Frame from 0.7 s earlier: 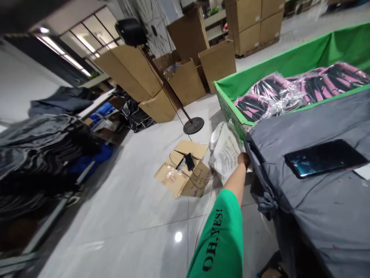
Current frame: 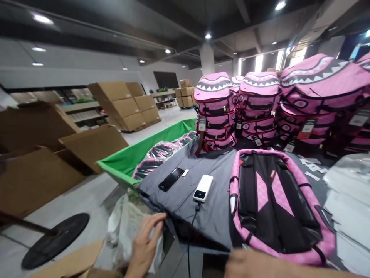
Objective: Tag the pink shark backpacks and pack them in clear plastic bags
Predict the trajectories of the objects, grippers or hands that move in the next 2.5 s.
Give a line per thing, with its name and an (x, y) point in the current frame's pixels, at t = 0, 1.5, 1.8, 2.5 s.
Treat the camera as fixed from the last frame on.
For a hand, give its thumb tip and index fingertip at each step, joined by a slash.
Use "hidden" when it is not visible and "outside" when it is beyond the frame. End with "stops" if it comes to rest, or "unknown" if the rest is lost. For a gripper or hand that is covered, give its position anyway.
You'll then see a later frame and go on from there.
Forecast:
clear plastic bag: (351, 176) hidden outside outside
left hand: (157, 224)/(161, 220) (283, 210)/(285, 190) (286, 210)/(286, 190) (295, 204)/(287, 185)

